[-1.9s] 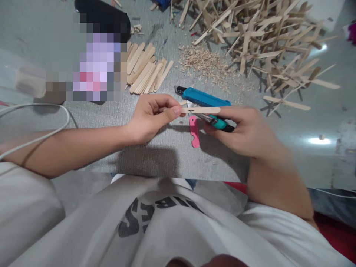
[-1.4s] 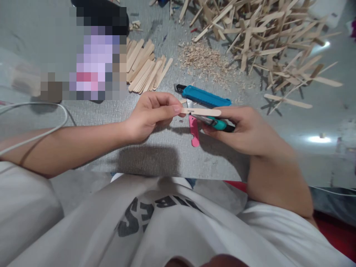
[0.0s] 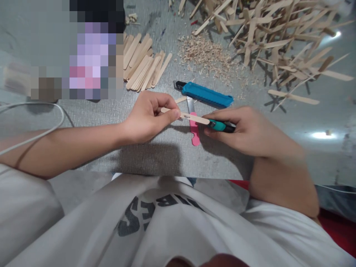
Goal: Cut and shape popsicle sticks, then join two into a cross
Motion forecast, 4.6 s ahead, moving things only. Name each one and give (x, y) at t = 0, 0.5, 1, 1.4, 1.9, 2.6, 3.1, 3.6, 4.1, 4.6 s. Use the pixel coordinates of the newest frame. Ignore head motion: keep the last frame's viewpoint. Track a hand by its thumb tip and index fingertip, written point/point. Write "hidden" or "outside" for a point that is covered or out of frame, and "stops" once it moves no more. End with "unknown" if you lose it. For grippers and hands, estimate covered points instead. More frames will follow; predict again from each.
slotted wooden popsicle stick: (186, 116) (192, 114) (182, 88) (172, 82) (173, 79) (158, 77) (168, 95) (181, 96) (187, 104) (193, 112)
slotted wooden popsicle stick: (179, 100) (179, 100) (179, 100) (179, 100) (179, 100) (179, 100) (186, 104) (194, 108) (197, 112) (193, 115)
teal-handled needle-nose pliers: (216, 125) (217, 127) (224, 111) (208, 114) (205, 117) (197, 105) (234, 106) stops
left hand: (182, 113)/(175, 122) (199, 116)/(174, 123) (182, 88)/(164, 108) (170, 85)/(164, 101) (175, 83)/(165, 97) (158, 83)/(155, 94) (163, 110)/(163, 114) (188, 100)/(169, 115) (196, 110)/(176, 123) (206, 124)/(181, 126)
right hand: (198, 133)/(199, 134) (197, 136)/(199, 139) (206, 122)/(216, 126) (204, 121)/(206, 116) (205, 125)/(205, 113) (184, 105)/(181, 104) (174, 101)/(170, 104) (187, 111)/(190, 113) (191, 113)/(193, 119) (185, 119)/(189, 120)

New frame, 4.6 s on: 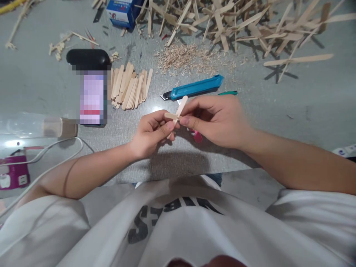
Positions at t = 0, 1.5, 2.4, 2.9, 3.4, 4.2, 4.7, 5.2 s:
slotted wooden popsicle stick: (177, 115) (177, 116) (168, 109) (174, 115) (171, 121) (164, 107) (162, 102) (170, 109)
slotted wooden popsicle stick: (177, 118) (178, 117) (186, 113) (178, 132) stops
blue utility knife: (194, 88) (194, 88) (194, 88) (194, 88) (194, 88) (191, 93) (197, 100) (190, 113)
left hand: (187, 123)/(175, 129) (187, 123)/(174, 130) (177, 113)/(166, 124) (176, 117)/(160, 112) (179, 122)/(171, 117) (176, 111)/(163, 117) (169, 106)/(162, 115) (175, 119)/(167, 124)
right hand: (173, 123)/(179, 122) (173, 122)/(177, 126) (181, 118)/(189, 123) (183, 113)/(182, 107) (173, 131)/(180, 131) (181, 101)/(180, 87) (195, 108)/(187, 101) (186, 128)/(186, 114)

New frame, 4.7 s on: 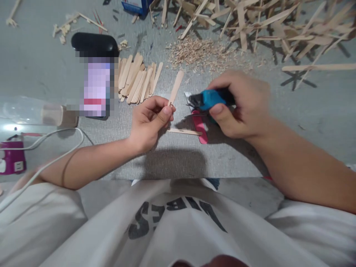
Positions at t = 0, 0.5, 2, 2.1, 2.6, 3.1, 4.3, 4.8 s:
slotted wooden popsicle stick: (172, 99) (180, 107) (178, 111) (180, 113) (181, 106) (180, 103) (182, 115) (181, 119)
blue utility knife: (212, 99) (201, 112) (197, 115) (197, 116) (202, 111) (203, 108) (199, 117) (199, 118)
left hand: (180, 103)/(169, 113) (185, 118)/(174, 122) (187, 125)/(167, 124) (189, 128)/(168, 127) (188, 119)/(175, 121) (189, 119)/(177, 119) (190, 130)/(175, 132) (194, 134)/(174, 133)
right hand: (208, 108)/(198, 99) (194, 129)/(194, 113) (192, 133)/(189, 118) (191, 133)/(187, 118) (196, 128)/(195, 116) (196, 122)/(194, 111) (195, 133)/(190, 122) (193, 135)/(191, 122)

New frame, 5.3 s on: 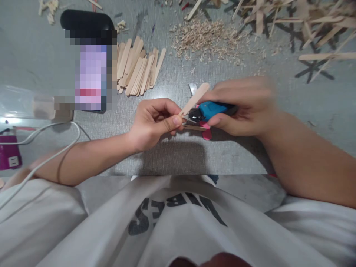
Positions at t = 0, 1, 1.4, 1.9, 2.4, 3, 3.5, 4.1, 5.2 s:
slotted wooden popsicle stick: (186, 110) (176, 90) (175, 88) (184, 94) (179, 86) (186, 102) (186, 105) (187, 102) (183, 85)
teal-handled needle-nose pliers: hidden (217, 109) (217, 106) (226, 92) (225, 98) (224, 105) (223, 108) (221, 108) (219, 93)
blue utility knife: (211, 111) (222, 78) (233, 73) stops
left hand: (198, 125)/(177, 125) (187, 102)/(164, 103) (191, 102)/(160, 107) (193, 107)/(162, 108) (187, 96)/(162, 99) (178, 96)/(171, 101) (183, 94)/(171, 104) (189, 106)/(176, 110) (179, 84)/(171, 95)
right hand: (204, 127)/(198, 116) (206, 87)/(209, 77) (210, 132)/(216, 101) (222, 111)/(208, 95) unknown

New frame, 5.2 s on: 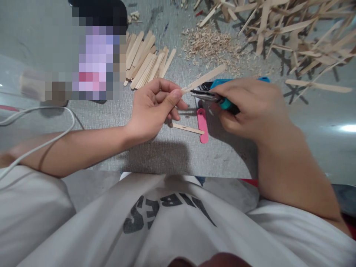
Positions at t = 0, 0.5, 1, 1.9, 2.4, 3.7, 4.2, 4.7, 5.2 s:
slotted wooden popsicle stick: (191, 87) (184, 85) (185, 97) (192, 123) (191, 129) (196, 132) (201, 135) (202, 135) (203, 128)
slotted wooden popsicle stick: (186, 128) (186, 128) (186, 128) (206, 114) (208, 117) (196, 132) (203, 133) (203, 133) (204, 126)
teal-handled needle-nose pliers: (221, 100) (217, 105) (212, 110) (210, 106) stops
left hand: (188, 84)/(177, 95) (177, 79)/(170, 91) (176, 86)/(171, 92) (179, 105)/(181, 111) (188, 115)/(183, 118) (201, 127)/(190, 126) (202, 140)/(195, 135) (201, 137)/(195, 134) (191, 127)/(193, 94)
right hand: (214, 105)/(200, 97) (210, 108)/(200, 103) (207, 118)/(204, 107) (210, 109)/(212, 116) (211, 110)/(212, 116) (191, 126)/(197, 130) (195, 129)/(202, 131) (198, 124)/(200, 131) (199, 119)/(202, 123)

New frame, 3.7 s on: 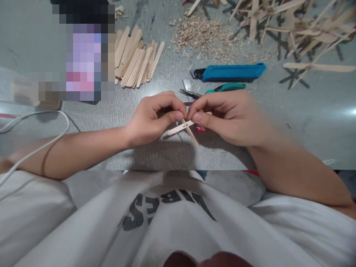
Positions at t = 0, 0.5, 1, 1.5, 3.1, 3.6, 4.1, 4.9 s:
slotted wooden popsicle stick: (186, 126) (190, 128) (191, 128) (192, 121) (160, 124) (137, 116) (134, 111) (134, 111)
slotted wooden popsicle stick: (186, 125) (191, 126) (191, 126) (191, 120) (158, 121) (135, 114) (135, 110) (135, 110)
left hand: (191, 120)/(183, 120) (192, 133)/(187, 129) (190, 131)/(187, 128) (181, 121)/(182, 87) unknown
right hand: (181, 121)/(189, 124) (184, 123)/(193, 125) (188, 117)/(191, 125) (188, 112)/(193, 116) (171, 130)/(158, 131) (146, 118)/(136, 119) (143, 73)/(143, 81) (173, 124)/(171, 127)

